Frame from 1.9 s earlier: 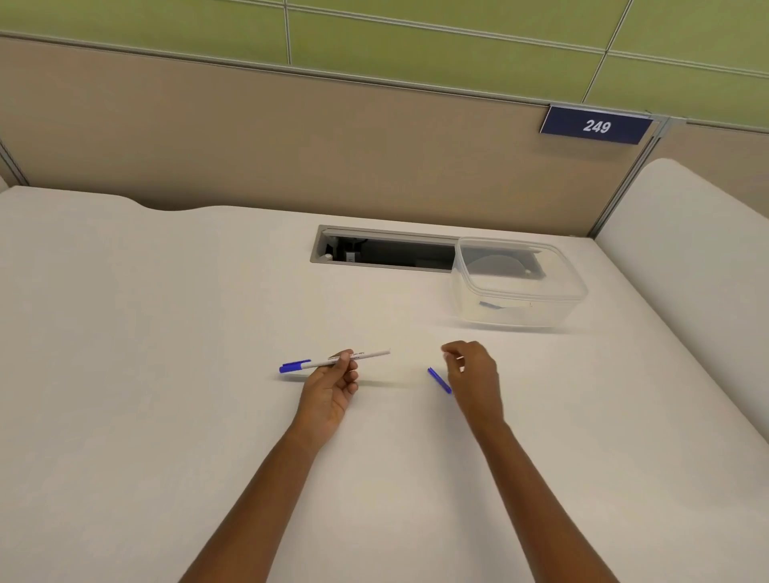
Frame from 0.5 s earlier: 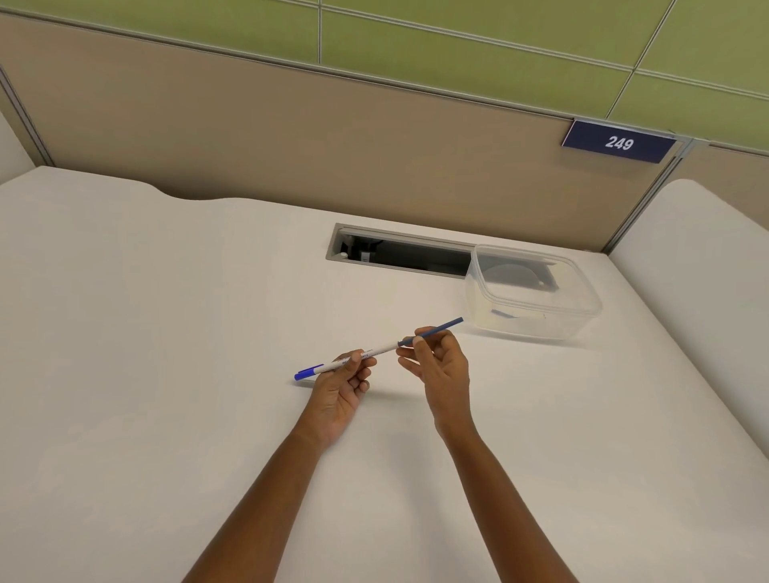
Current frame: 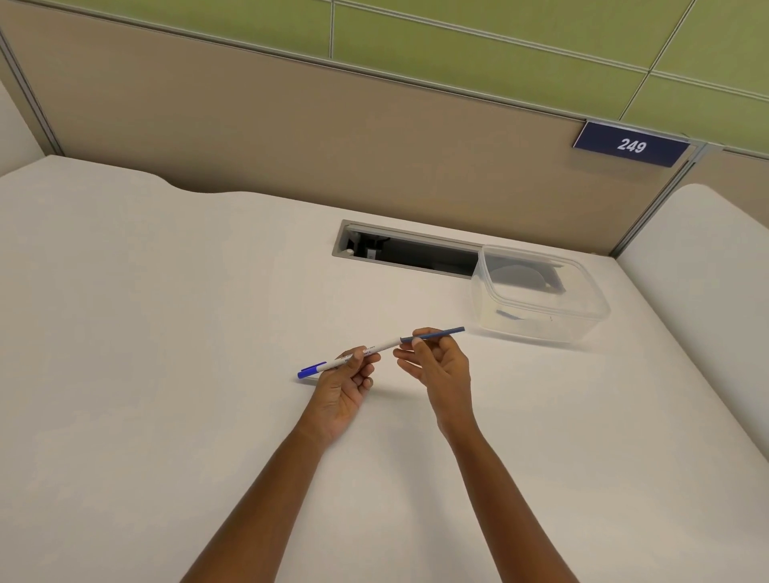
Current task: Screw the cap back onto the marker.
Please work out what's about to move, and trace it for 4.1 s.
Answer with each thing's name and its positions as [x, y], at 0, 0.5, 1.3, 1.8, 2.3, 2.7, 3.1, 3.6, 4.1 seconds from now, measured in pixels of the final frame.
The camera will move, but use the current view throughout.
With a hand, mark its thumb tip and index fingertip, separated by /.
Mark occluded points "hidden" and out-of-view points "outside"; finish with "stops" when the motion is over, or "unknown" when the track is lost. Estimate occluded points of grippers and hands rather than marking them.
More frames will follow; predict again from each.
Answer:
white marker with blue cap: [350, 357] [347, 358] [352, 362] [354, 363] [357, 364] [359, 366] [361, 366] stops
blue end cap plug: [451, 383] [451, 383] [445, 371] [426, 360] [431, 364] [431, 365] [433, 368] [434, 372] [435, 377]
left hand: [365, 356]/[371, 351] [357, 360]/[364, 352] [365, 361]/[372, 357] [373, 360]/[375, 359] [372, 362]/[377, 363] [376, 364]/[379, 365] [378, 364]/[381, 366] [379, 366]/[382, 369] [381, 370]/[383, 373]
right hand: [414, 340]/[410, 335] [447, 358]/[435, 346] [458, 383]/[452, 381] [439, 370]/[433, 365] [448, 372]/[439, 365] [443, 364]/[431, 359] [448, 366]/[439, 367] [445, 370]/[438, 373] [443, 370]/[436, 377]

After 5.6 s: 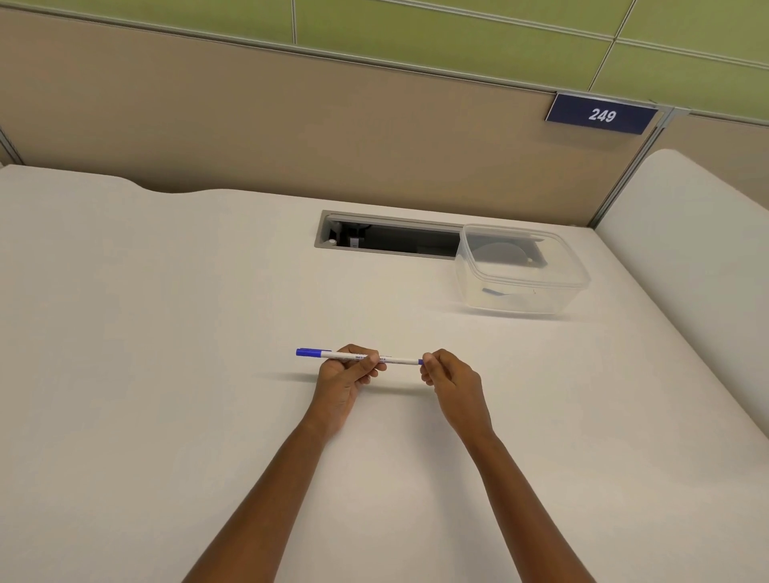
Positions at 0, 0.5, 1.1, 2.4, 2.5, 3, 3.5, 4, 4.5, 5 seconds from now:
white marker with blue cap: [357, 357] [358, 358] [344, 359] [345, 356] [344, 356] [345, 354] [345, 357] [347, 356] [342, 355] [341, 355]
blue end cap plug: [422, 362] [422, 361] [410, 366] [408, 369] [406, 368] hidden hidden hidden [402, 362] hidden
right hand: [427, 354]/[420, 372] [428, 357]/[422, 375] [416, 370]/[405, 368] [412, 375]/[401, 382] [408, 371]/[402, 382] [406, 366]/[410, 386] [406, 367]/[404, 380] [403, 364]/[407, 386] [405, 364]/[399, 359] [399, 367]/[398, 384]

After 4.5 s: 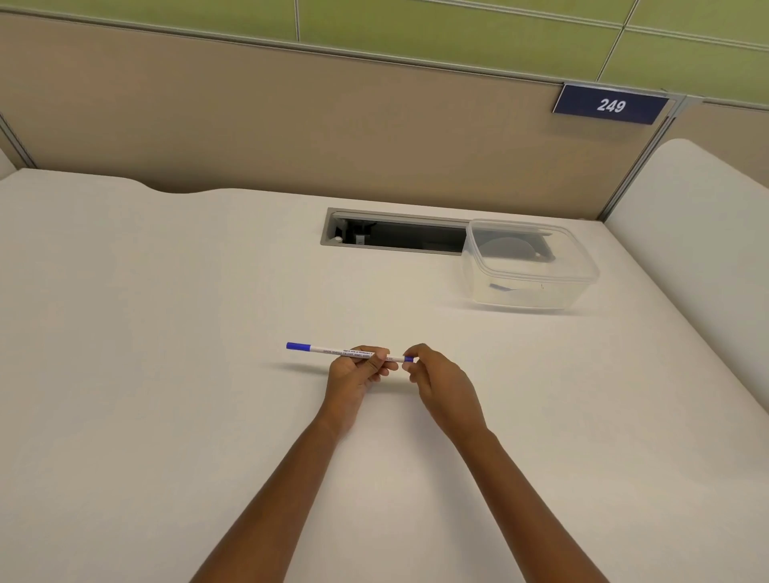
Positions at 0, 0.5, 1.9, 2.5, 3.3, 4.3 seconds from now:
right hand: [412, 360]/[406, 355] [406, 363]/[405, 380] [411, 364]/[412, 383] [411, 368]/[407, 372] [420, 364]/[411, 355] [409, 361]/[403, 382]

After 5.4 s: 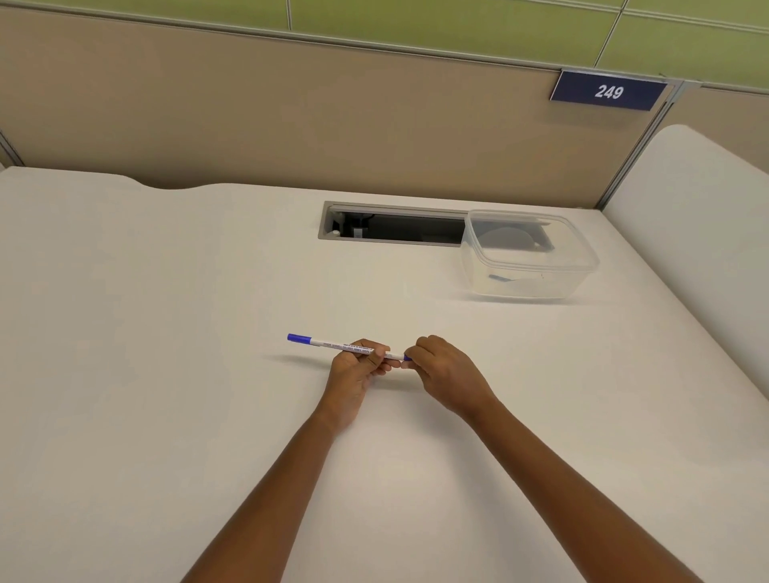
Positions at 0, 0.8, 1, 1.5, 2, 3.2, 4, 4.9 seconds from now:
white marker with blue cap: [348, 347] [342, 347] [344, 348] [350, 343] [347, 344] [375, 340] [396, 321] [395, 324]
blue end cap plug: [407, 358] [405, 351] [405, 354] [406, 355] [406, 355] [418, 385] [401, 364] [397, 365]
left hand: [382, 349]/[388, 353] [381, 346]/[387, 352] [380, 346]/[385, 353] [388, 353]/[389, 357] [381, 346]/[387, 353] [395, 366]/[405, 375] [360, 330]/[349, 335] [361, 324]/[347, 343]
right hand: [413, 355]/[415, 364] [406, 354]/[405, 349] [410, 354]/[411, 363] [403, 365]/[407, 380] [406, 355]/[407, 359] [379, 338]/[375, 335] [400, 317]/[404, 326] [398, 316]/[407, 320]

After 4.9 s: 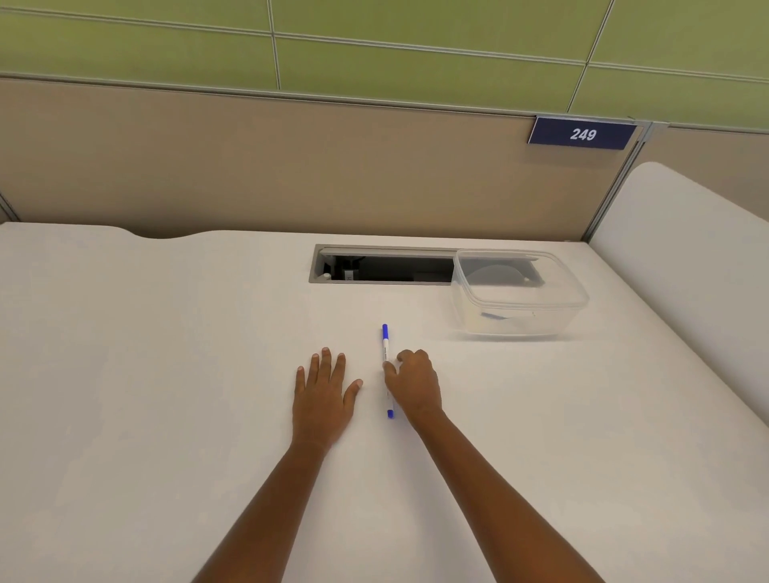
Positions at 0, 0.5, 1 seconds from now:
left hand: [352, 372]/[339, 390] [359, 371]/[334, 357] [360, 373]/[336, 364]
right hand: [389, 361]/[400, 364] [411, 368]/[428, 342] [412, 377]/[429, 350]

